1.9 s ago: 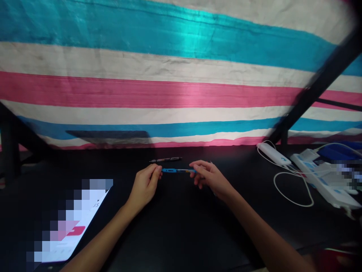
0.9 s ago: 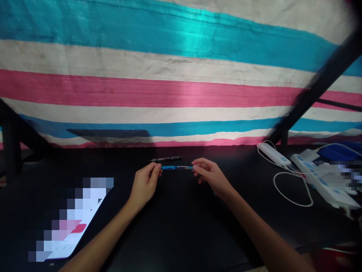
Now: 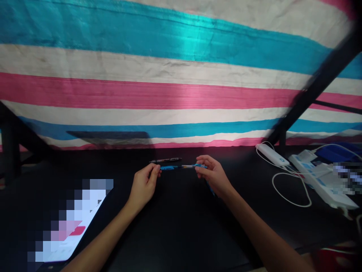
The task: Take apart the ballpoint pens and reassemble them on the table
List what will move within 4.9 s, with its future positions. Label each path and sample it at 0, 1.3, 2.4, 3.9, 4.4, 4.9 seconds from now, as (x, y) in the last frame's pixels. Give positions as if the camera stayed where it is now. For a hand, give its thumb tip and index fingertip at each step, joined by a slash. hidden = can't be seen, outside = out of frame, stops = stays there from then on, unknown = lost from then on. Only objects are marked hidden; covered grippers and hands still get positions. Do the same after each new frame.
blue ballpoint pen: (180, 167) (174, 161) (182, 169) stops
left hand: (160, 167)/(161, 174) (156, 166)/(157, 165) (165, 172)/(166, 170) stops
right hand: (197, 168)/(198, 160) (203, 163)/(206, 155) (194, 171)/(196, 165) (194, 167)/(195, 174) (192, 170)/(190, 168) (190, 173)/(191, 177)

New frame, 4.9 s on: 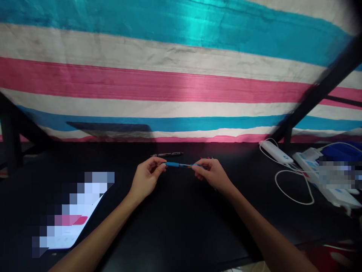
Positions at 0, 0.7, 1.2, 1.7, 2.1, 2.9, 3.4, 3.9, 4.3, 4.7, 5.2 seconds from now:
blue ballpoint pen: (183, 165) (183, 166) (185, 170) (188, 171) (191, 166) (206, 170) (211, 175) (216, 176) (215, 171) (222, 162) (220, 171)
left hand: (167, 165)/(166, 163) (167, 165)/(167, 165) (172, 173)/(170, 185) (173, 175)/(173, 182) (179, 177)/(178, 185) (182, 181)/(181, 188) (181, 180)/(178, 187) (180, 179)/(179, 186) (166, 168)/(167, 157) (165, 167)/(166, 155) (164, 168)/(168, 158)
right hand: (192, 167)/(193, 172) (193, 166)/(194, 176) (192, 171)/(190, 166) (193, 170)/(193, 171) (198, 161)/(194, 159) (222, 150)/(217, 166) (219, 154)/(220, 167) (218, 152)/(218, 167) (221, 147)/(216, 161) (214, 156)/(213, 151) (217, 162)/(219, 159)

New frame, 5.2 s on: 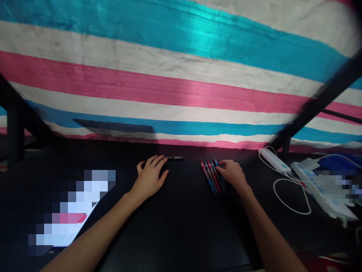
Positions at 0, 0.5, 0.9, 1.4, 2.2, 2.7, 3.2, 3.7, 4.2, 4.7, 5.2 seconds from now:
gray and black ballpoint pen: (168, 158) (169, 163) (172, 164) (174, 173) (182, 164) (183, 166) (180, 184) (184, 190) (180, 196) (180, 190) (183, 176)
left hand: (165, 169)/(169, 160) (165, 169)/(169, 163) (169, 169)/(171, 166) (180, 175)/(177, 170) (168, 166)/(167, 159) (169, 168)/(169, 163) (175, 179)/(173, 182) (180, 185)/(181, 186) (178, 182)/(173, 193) (173, 186)/(173, 192) (178, 179)/(178, 176)
right hand: (218, 167)/(219, 164) (217, 166)/(218, 165) (198, 170)/(196, 171) (183, 185)/(185, 186) (198, 170)/(198, 165) (199, 170)/(198, 165) (187, 184)/(186, 198) (187, 198)/(190, 200) (179, 208)/(187, 206) (183, 192)/(184, 194) (186, 179)/(189, 182)

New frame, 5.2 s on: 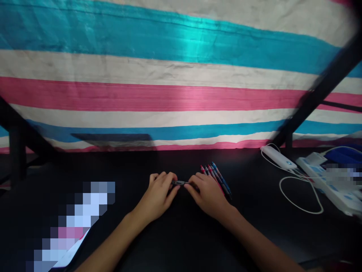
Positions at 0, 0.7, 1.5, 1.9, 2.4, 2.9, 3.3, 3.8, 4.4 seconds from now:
gray and black ballpoint pen: (183, 183) (182, 176) (182, 174) (182, 174) (182, 174) (182, 172) (183, 169) (179, 165) (184, 167)
left hand: (178, 186)/(178, 183) (171, 176)/(173, 178) (171, 176)/(171, 171) (171, 176)/(171, 171) (172, 176)/(172, 171) (170, 175)/(171, 170) (169, 174)/(169, 169) (165, 171)/(164, 165) (166, 172)/(165, 166)
right hand: (186, 185)/(189, 188) (195, 175)/(194, 181) (196, 172)/(194, 175) (197, 174)/(198, 169) (197, 170)/(195, 177) (198, 173)/(199, 170) (202, 169)/(202, 166) (210, 162)/(209, 159) (208, 163)/(207, 159)

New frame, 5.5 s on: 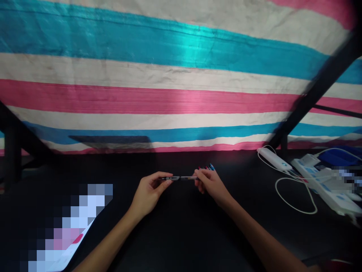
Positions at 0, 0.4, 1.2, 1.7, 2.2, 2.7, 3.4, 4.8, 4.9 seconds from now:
gray and black ballpoint pen: (182, 178) (183, 177) (183, 179) (183, 177) (183, 182) (186, 184) (215, 173) (216, 184) (218, 182)
left hand: (173, 181)/(173, 176) (172, 181)/(173, 175) (172, 181)/(173, 176) (168, 174)/(173, 175) (168, 180)/(168, 186) (168, 185)/(173, 185) (183, 201)/(184, 198) (180, 196)/(180, 201) (180, 196)/(180, 201)
right hand: (195, 172)/(194, 178) (194, 176)/(192, 171) (190, 183)/(192, 181) (192, 180)/(190, 176) (191, 182)/(192, 191) (194, 180)/(198, 193) (224, 156)/(220, 163) (221, 158)/(224, 177) (224, 157)/(225, 176)

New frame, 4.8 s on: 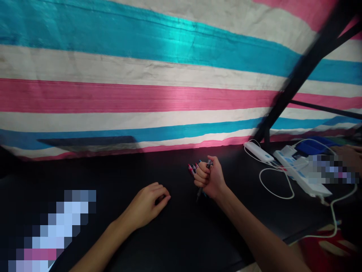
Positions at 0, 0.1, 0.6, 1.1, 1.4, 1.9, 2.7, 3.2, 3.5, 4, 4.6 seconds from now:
gray and black ballpoint pen: (204, 180) (205, 178) (201, 176) (184, 180) (187, 183) (189, 179) (191, 178) (193, 182) (193, 182) (186, 179) hidden
bunch of pink and blue pens: (200, 179) (200, 179) (200, 179) (200, 179) (200, 179) (200, 179) (200, 179) (200, 179) (200, 179) (193, 179) (157, 177)
left hand: (169, 195)/(170, 201) (169, 196)/(170, 200) (169, 196)/(169, 201) (168, 196)/(170, 200) (168, 198)/(169, 201) (168, 198)/(169, 201) (167, 199)/(170, 200) (161, 190)/(159, 195) (141, 178)/(132, 185) (142, 179)/(133, 186) (143, 176)/(140, 183)
right hand: (208, 154)/(211, 172) (212, 153)/(213, 172) (204, 154)/(202, 161) (182, 180)/(177, 167) (184, 172)/(187, 161) (187, 177)/(191, 161) (190, 173)/(193, 164) (199, 159)/(199, 157) (219, 151)/(218, 161) (184, 176)/(187, 165) (147, 190)/(139, 174)

